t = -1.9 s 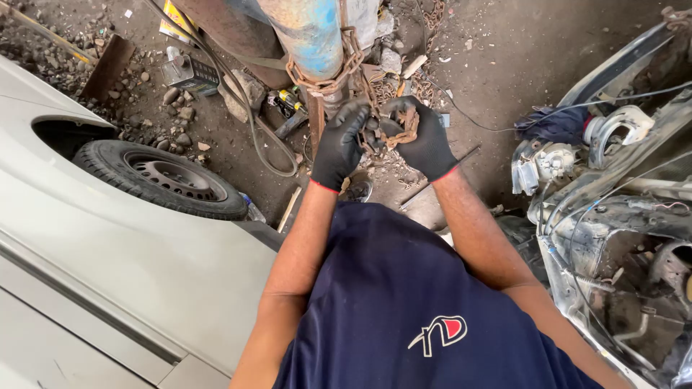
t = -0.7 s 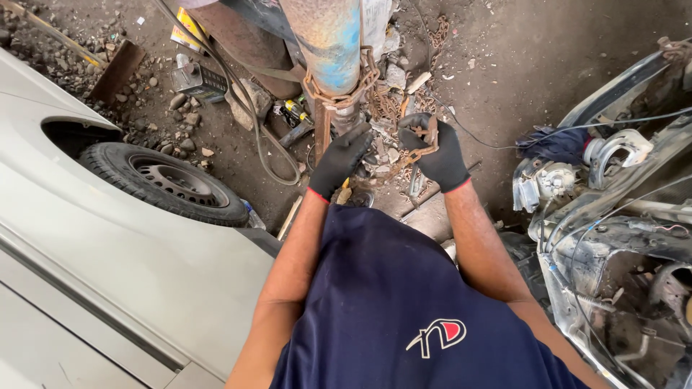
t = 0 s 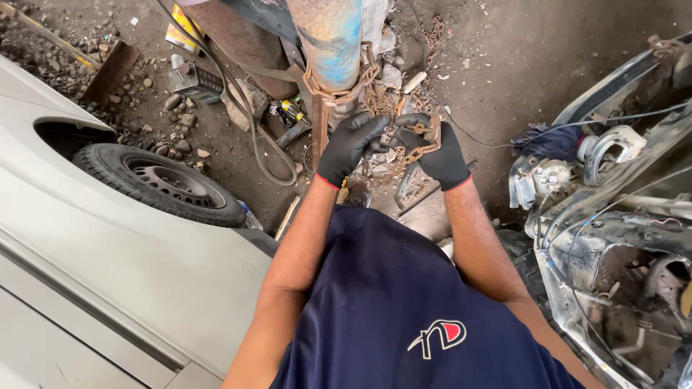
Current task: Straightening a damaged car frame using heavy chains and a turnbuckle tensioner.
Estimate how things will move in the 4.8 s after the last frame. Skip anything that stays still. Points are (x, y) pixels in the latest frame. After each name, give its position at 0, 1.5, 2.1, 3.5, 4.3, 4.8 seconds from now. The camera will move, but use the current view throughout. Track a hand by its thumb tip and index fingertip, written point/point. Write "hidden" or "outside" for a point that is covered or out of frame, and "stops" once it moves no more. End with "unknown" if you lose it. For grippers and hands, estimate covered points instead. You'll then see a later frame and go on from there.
rusty chain: (373, 103) (369, 112) (374, 107) (368, 101) (366, 103) (362, 121)
steel turnbuckle: (407, 184) (428, 200) (426, 192) (413, 176) (423, 177) (429, 198)
left hand: (379, 116)/(387, 122) (375, 131)/(379, 140) (387, 127)/(389, 135) (379, 121)/(381, 124) (371, 119)/(376, 127) (348, 132)/(369, 148)
right hand: (402, 136)/(397, 125) (409, 150)/(414, 137) (414, 157)/(436, 157) (392, 127)/(397, 129) (414, 136)/(420, 120) (421, 143)/(425, 134)

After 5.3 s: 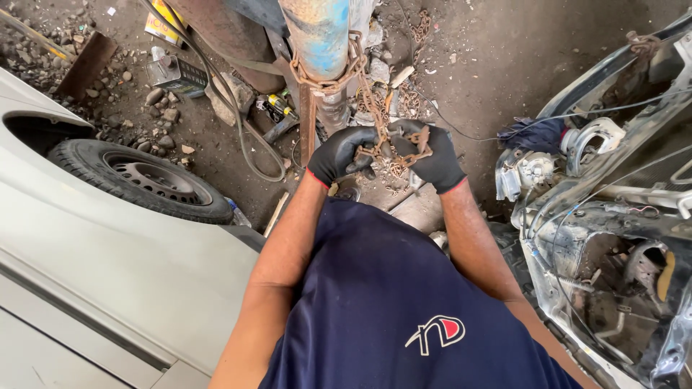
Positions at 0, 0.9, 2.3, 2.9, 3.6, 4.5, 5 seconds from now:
rusty chain: (375, 119) (368, 100) (268, 125) (375, 105) (381, 114) (386, 109) (405, 115)
steel turnbuckle: (416, 182) (432, 200) (470, 229) (514, 231) (512, 241) (522, 236) (530, 245)
left hand: (373, 132)/(386, 147) (259, 147)/(278, 150) unknown
right hand: (396, 141)/(394, 127) (403, 156)/(408, 148) (382, 161)/(403, 158) (452, 161)/(453, 163) (454, 173)/(453, 174) (456, 173)/(455, 175) (466, 181)/(468, 180)

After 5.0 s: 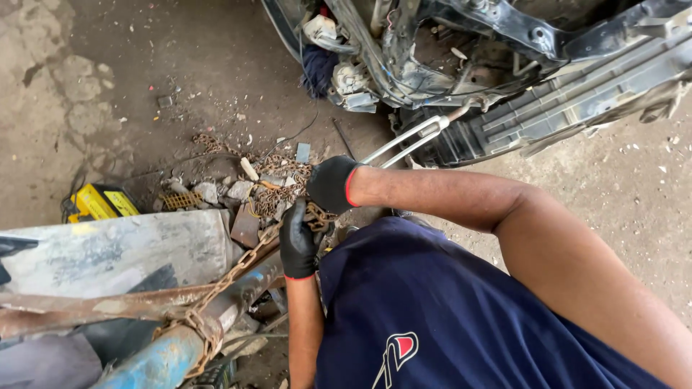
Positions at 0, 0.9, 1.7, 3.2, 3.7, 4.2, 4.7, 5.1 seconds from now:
rusty chain: (254, 255) (260, 251) (300, 245) (292, 283) (288, 292) (279, 286) (257, 322) (256, 326)
steel turnbuckle: (404, 144) (401, 137) (429, 135) (457, 129) (467, 135) (458, 131) (451, 138) (452, 141)
steel bolt: hidden hidden (288, 275) outside outside outside outside outside
left hand: (317, 216)/(307, 199) (295, 206)/(324, 217) (308, 272)/(302, 286) (204, 383)/outside outside outside outside outside
right hand: (329, 197)/(330, 190) (458, 81)/(436, 77) (495, 73)/(470, 78) (520, 71)/(501, 76) (522, 75)/(505, 80) (510, 77)/(489, 79) (442, 141)/(449, 145) (265, 252)/(255, 237)

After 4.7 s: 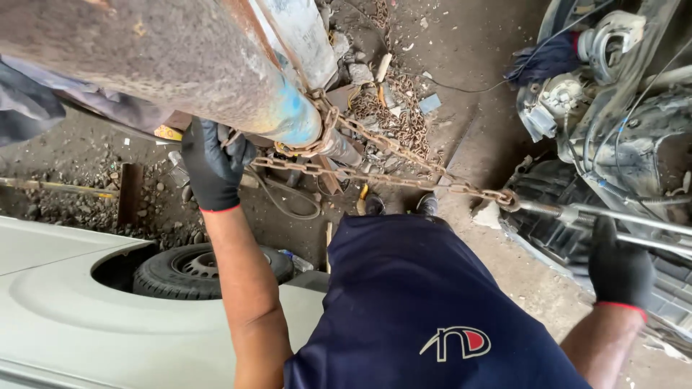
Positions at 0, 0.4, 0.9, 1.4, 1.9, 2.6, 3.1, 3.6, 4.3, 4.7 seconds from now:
rusty chain: (362, 173) (359, 174) (353, 158) (363, 150) (365, 157) (363, 158) (350, 155) (369, 148) (362, 150) (358, 152)
steel turnbuckle: (627, 227) (658, 231) stops
steel bolt: (230, 138) (191, 106) hidden hidden hidden hidden hidden hidden hidden (162, 92)
left hand: (201, 112)/(227, 123) (184, 115)/(212, 144) (184, 84)/(220, 106) (208, 57)/(239, 79) (224, 101)/(248, 117) (180, 87)/(213, 100) (162, 111)/(202, 129) (188, 85)/(217, 102) (194, 89)/(211, 76) (162, 95)/(202, 119)
right hand: (620, 222)/(607, 230) (468, 135)/(468, 116) (317, 95)/(324, 97) (327, 98)/(330, 101) (306, 52)/(301, 52) (284, 90)/(271, 89) (311, 29)/(304, 34) (333, 97)/(330, 98) (343, 91)/(336, 87) (350, 103)/(344, 100)

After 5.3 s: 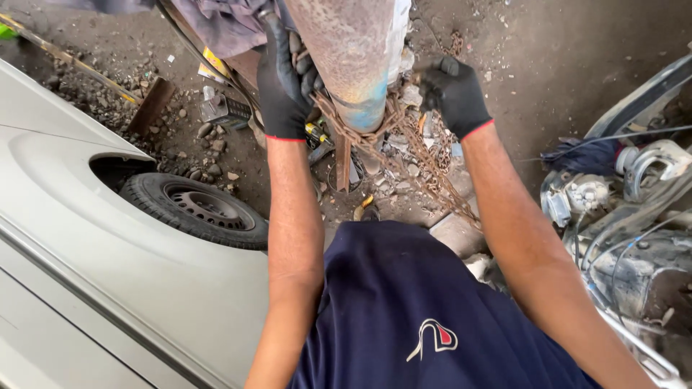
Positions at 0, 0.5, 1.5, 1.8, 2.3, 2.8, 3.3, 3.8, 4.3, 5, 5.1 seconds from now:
rusty chain: (395, 157) (386, 154) (385, 161) (395, 162) (385, 155) (378, 155) (379, 153) (376, 154) (374, 150) (358, 150) (360, 151)
steel bolt: (265, 11) hidden hidden (336, 31) (310, 26) (294, 27) (311, 15) (308, 19) (306, 17) stops
left hand: (266, 20)/(289, 56) (322, 56)/(322, 40) (335, 57)/(337, 42) (342, 37)/(349, 36) (319, 33)/(342, 48) (301, 26)/(324, 18) (318, 19)/(332, 15) (314, 20)/(340, 23) (310, 21)/(338, 12) (297, 26)/(316, 15) (308, 22)/(331, 15)
right hand: (426, 70)/(416, 69) (377, 52)/(369, 51) (364, 60)/(352, 61) (388, 60)/(385, 36) (372, 47)/(370, 32) (360, 36)/(362, 36) (334, 47)/(339, 35) (329, 67)/(323, 42) (336, 56)/(343, 40) (323, 60)/(333, 48) (324, 58)/(335, 47)

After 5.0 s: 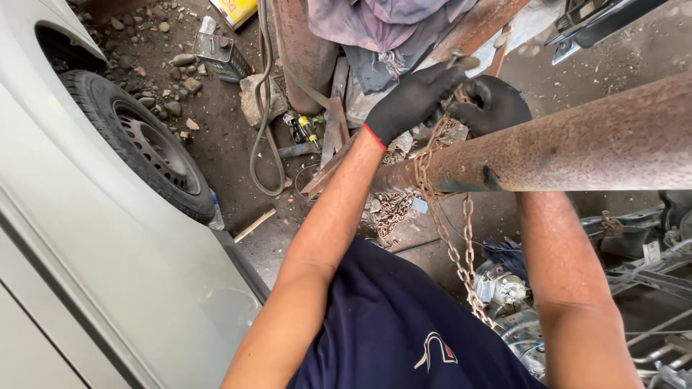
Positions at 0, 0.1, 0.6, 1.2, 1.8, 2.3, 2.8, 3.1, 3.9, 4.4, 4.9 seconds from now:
steel bolt: (453, 59) (454, 58) (440, 68) (433, 66) (421, 76) (413, 94) (403, 112) (401, 127) (402, 135) stops
left hand: (452, 68)/(462, 66) (461, 70)/(472, 73) (453, 78)/(450, 86) (448, 74)/(446, 88) (430, 87)/(425, 96) (421, 104)/(418, 107) (408, 121)/(404, 127) (407, 138)/(411, 129) (398, 146)/(400, 135) (403, 146)/(397, 148) (406, 143)/(394, 157)
right hand: (451, 109)/(461, 102) (450, 107)/(460, 101) (453, 102)/(461, 103) (466, 99)/(460, 101) (443, 104)/(441, 101) (437, 123)/(437, 118) (439, 140)/(444, 125) (447, 145)/(446, 127) (434, 144)/(434, 130) (446, 105)/(465, 88) (443, 54)/(446, 71)

